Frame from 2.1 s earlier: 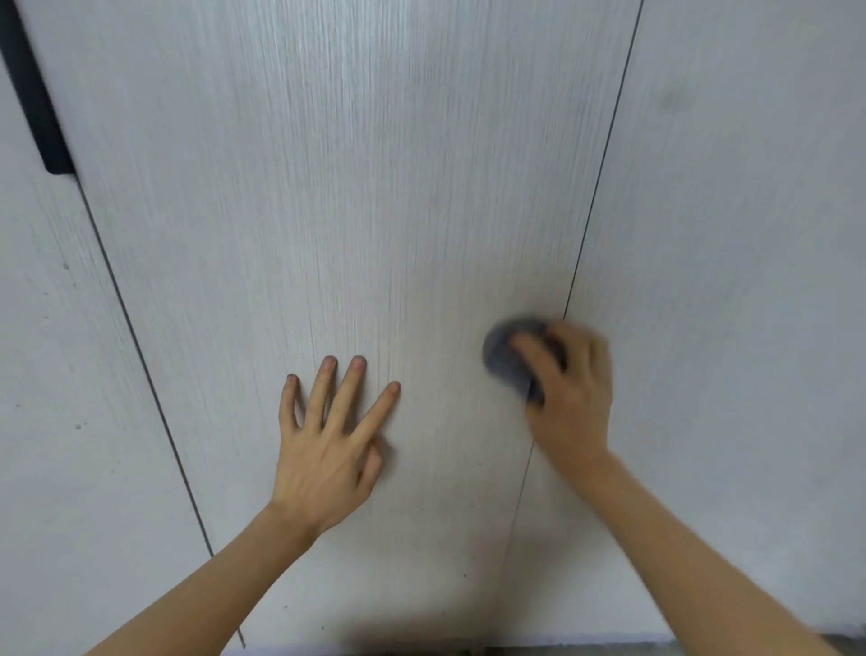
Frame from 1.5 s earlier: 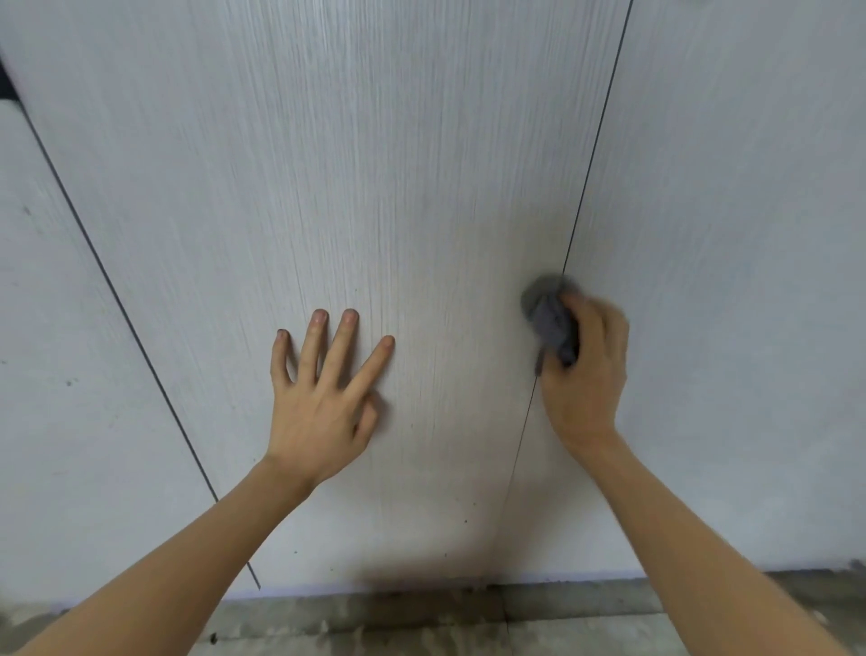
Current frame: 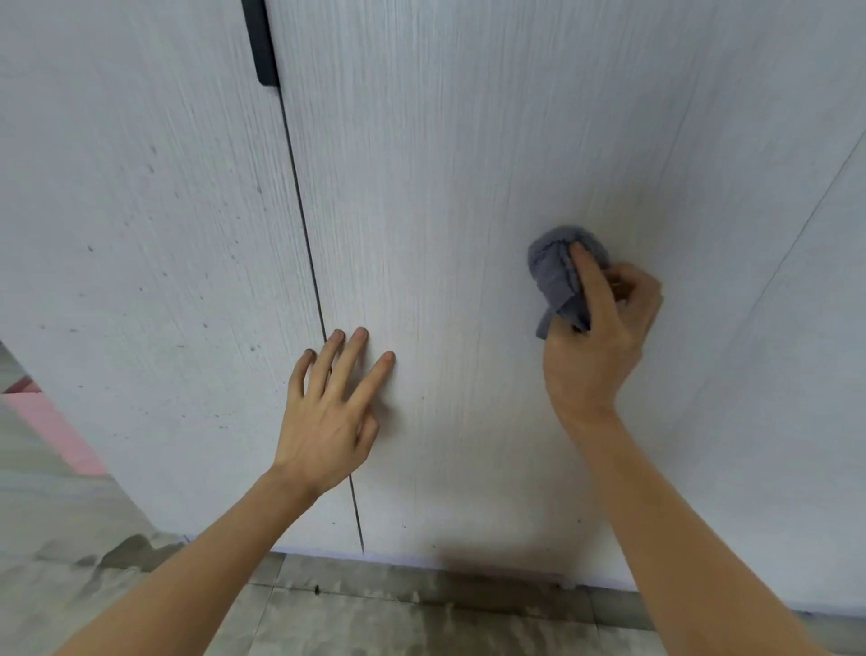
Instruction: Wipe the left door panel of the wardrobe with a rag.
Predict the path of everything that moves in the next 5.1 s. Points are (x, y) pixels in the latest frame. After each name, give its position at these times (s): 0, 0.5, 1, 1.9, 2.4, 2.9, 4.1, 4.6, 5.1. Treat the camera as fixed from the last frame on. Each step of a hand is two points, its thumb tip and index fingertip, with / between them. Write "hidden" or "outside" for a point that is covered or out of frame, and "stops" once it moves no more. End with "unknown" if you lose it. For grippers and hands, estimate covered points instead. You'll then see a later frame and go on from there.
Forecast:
purple-gray rag: (564, 276) (425, 350) (354, 400) (418, 442) (514, 400) (587, 420) (617, 500) (575, 546) (455, 529)
left hand: (365, 401)/(382, 351) (307, 414)/(316, 360) (299, 414)/(315, 368) (328, 413)/(314, 372) (349, 444)/(324, 396) (437, 500)/(442, 446) (444, 495)/(444, 447) (427, 498)/(442, 453) (362, 505)/(354, 452)
right hand: (574, 300)/(579, 249) (454, 365)/(429, 333) (376, 388)/(354, 384) (444, 443)/(419, 426) (532, 411)/(519, 384) (607, 428)/(596, 403) (620, 504)/(629, 493) (585, 554)/(597, 542) (470, 527)/(486, 523)

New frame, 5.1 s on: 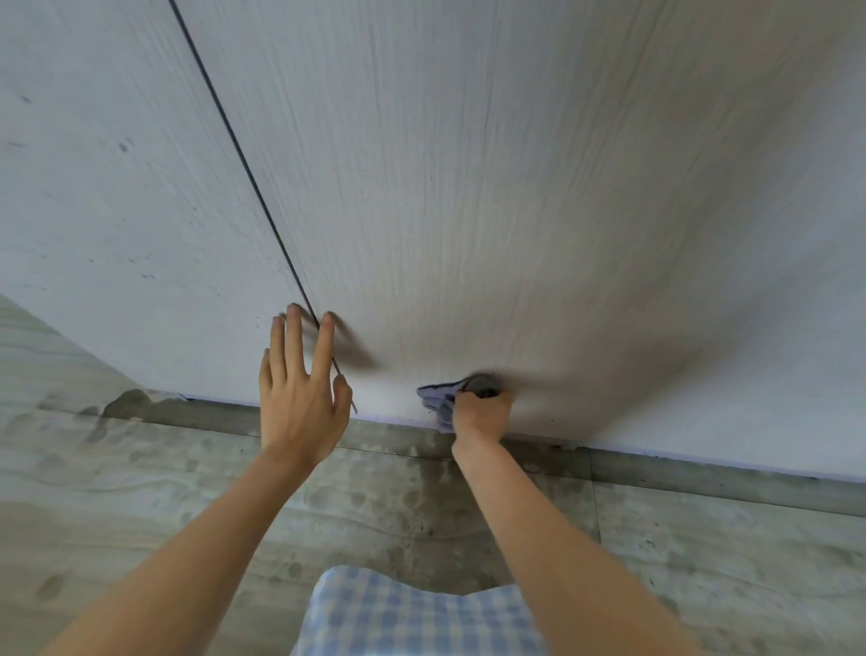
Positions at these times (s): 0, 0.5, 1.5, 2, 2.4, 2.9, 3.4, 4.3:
purple-gray rag: (452, 399) (451, 388) (348, 257) (351, 334) (352, 283) (387, 24) (391, 90) (376, 377)
left hand: (337, 374)/(325, 313) (320, 367)/(296, 310) (267, 348)/(254, 279) (256, 362)/(240, 284) (258, 329)/(249, 258) (237, 200)/(222, 104) (210, 191)/(187, 83) (288, 341)/(268, 288)
right hand: (470, 398)/(488, 394) (451, 385)/(475, 379) (342, 254)/(352, 237) (362, 345)/(350, 321) (364, 280)/(365, 255) (401, 57)/outside (414, 98)/(380, 53) (372, 387)/(356, 379)

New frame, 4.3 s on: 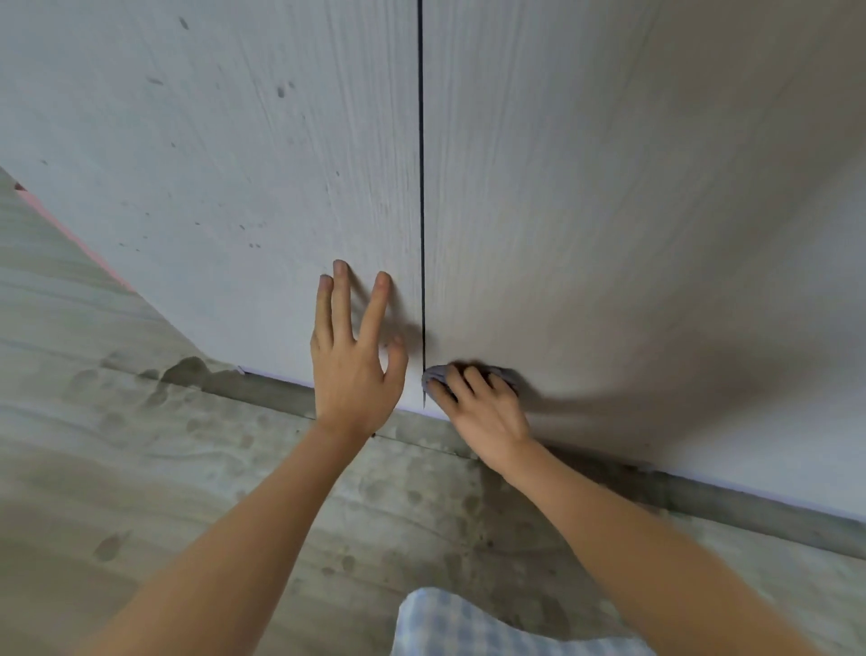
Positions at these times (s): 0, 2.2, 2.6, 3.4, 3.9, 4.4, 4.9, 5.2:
purple-gray rag: (467, 377) (517, 430) (648, 451) (642, 368) hidden hidden hidden hidden
left hand: (392, 331)/(381, 270) (416, 314)/(380, 271) (423, 330)/(378, 277) (427, 305)/(412, 209) unknown
right hand: (464, 388)/(443, 376) (525, 421)/(531, 425) (645, 443)/(644, 451) (680, 350)/(665, 336) unknown

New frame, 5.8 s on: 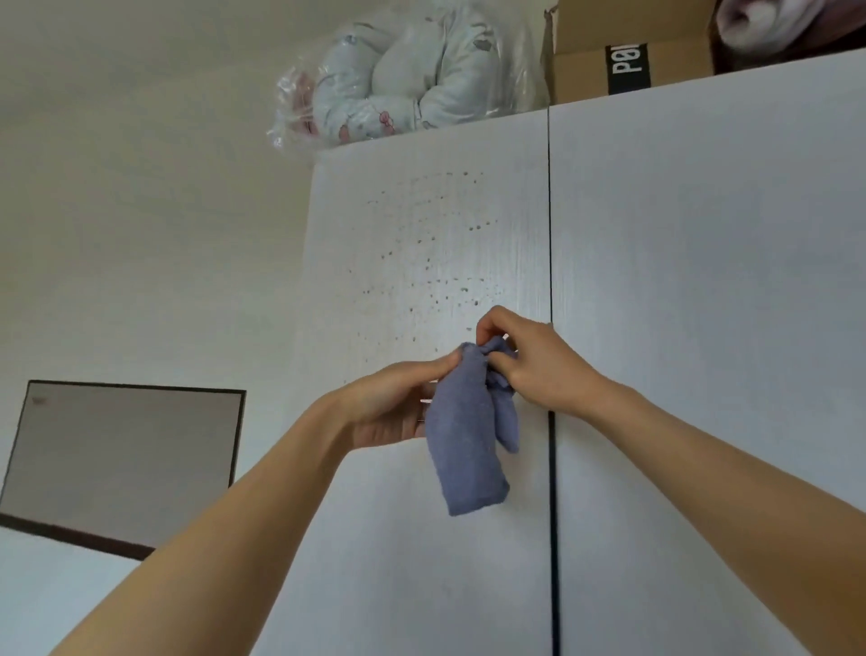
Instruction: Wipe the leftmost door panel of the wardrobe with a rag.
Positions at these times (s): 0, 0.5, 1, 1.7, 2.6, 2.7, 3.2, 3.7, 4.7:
purple-gray rag: (470, 422) (387, 325) (399, 323) (392, 311) (437, 197) (449, 191) (393, 192) (372, 179) (313, 204)
left hand: (467, 356)/(488, 384) (402, 276)/(390, 273) (378, 293)/(397, 286) (381, 243)/(390, 248) (341, 220)/(334, 198) (336, 219)/(331, 200) (330, 212)/(331, 195) (315, 203)/(313, 218) (288, 242)/(304, 224)
right hand: (487, 349)/(478, 345) (398, 325)/(396, 313) (455, 283)/(449, 281) (381, 298)/(382, 297) (417, 227)/(424, 205) (438, 216)/(438, 185) (410, 207)/(389, 163) (383, 187)/(367, 156) (321, 210)/(302, 195)

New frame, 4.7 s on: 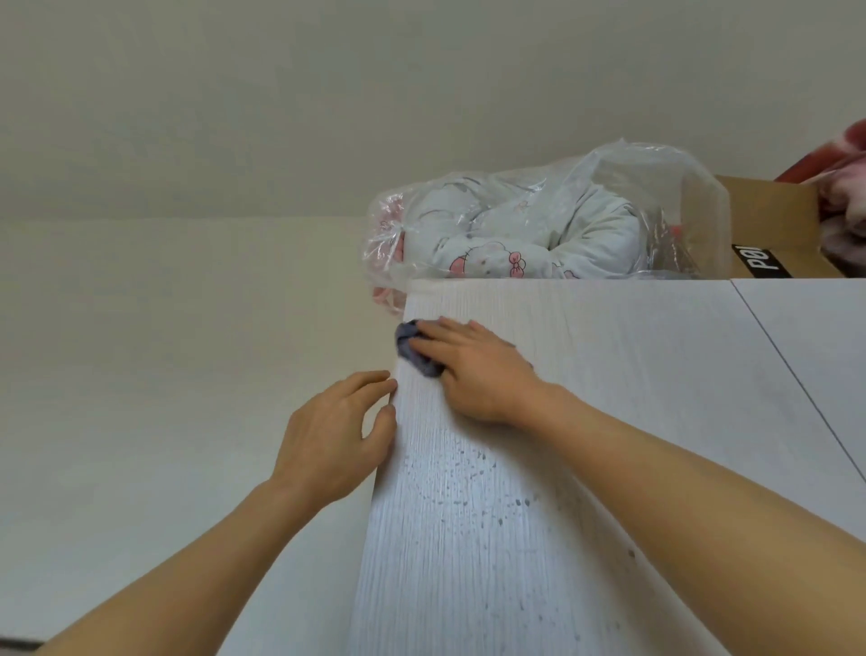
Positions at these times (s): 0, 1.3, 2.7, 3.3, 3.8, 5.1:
purple-gray rag: (421, 348) (603, 488) outside outside (640, 593) outside
left hand: (394, 400)/(398, 375) (491, 497)/(451, 410) outside/(603, 591) outside outside/(418, 647) outside
right hand: (437, 357)/(403, 333) (653, 523)/(584, 472) outside outside outside/(623, 569) outside

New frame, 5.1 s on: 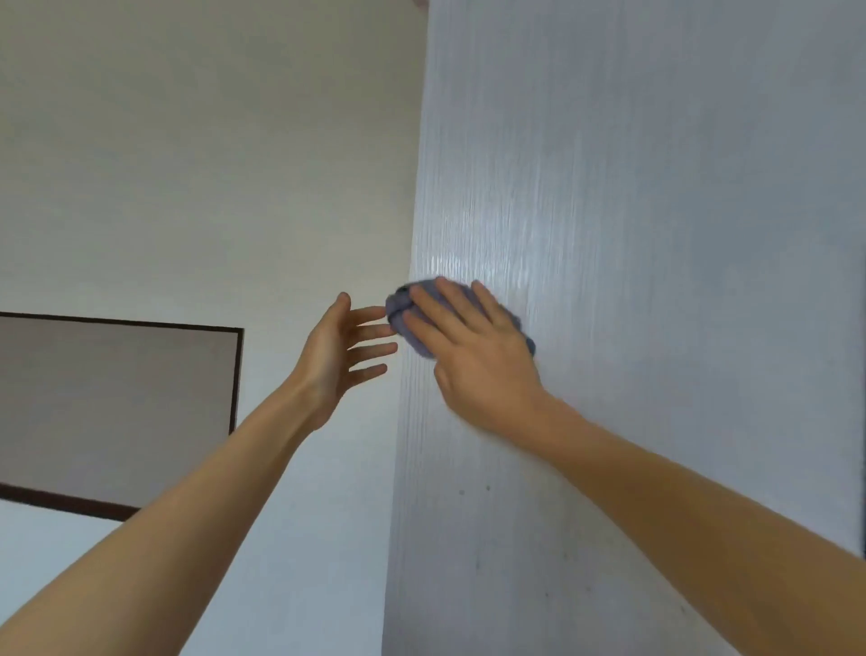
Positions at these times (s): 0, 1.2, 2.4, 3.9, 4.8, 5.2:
purple-gray rag: (433, 315) (634, 628) outside (582, 518) outside outside
left hand: (350, 293)/(392, 309) (551, 529)/(563, 469) outside/(595, 642) outside/(446, 629) outside/(339, 641) outside
right hand: (444, 345)/(419, 309) (641, 640)/(589, 618) outside (602, 565)/(571, 499) outside outside

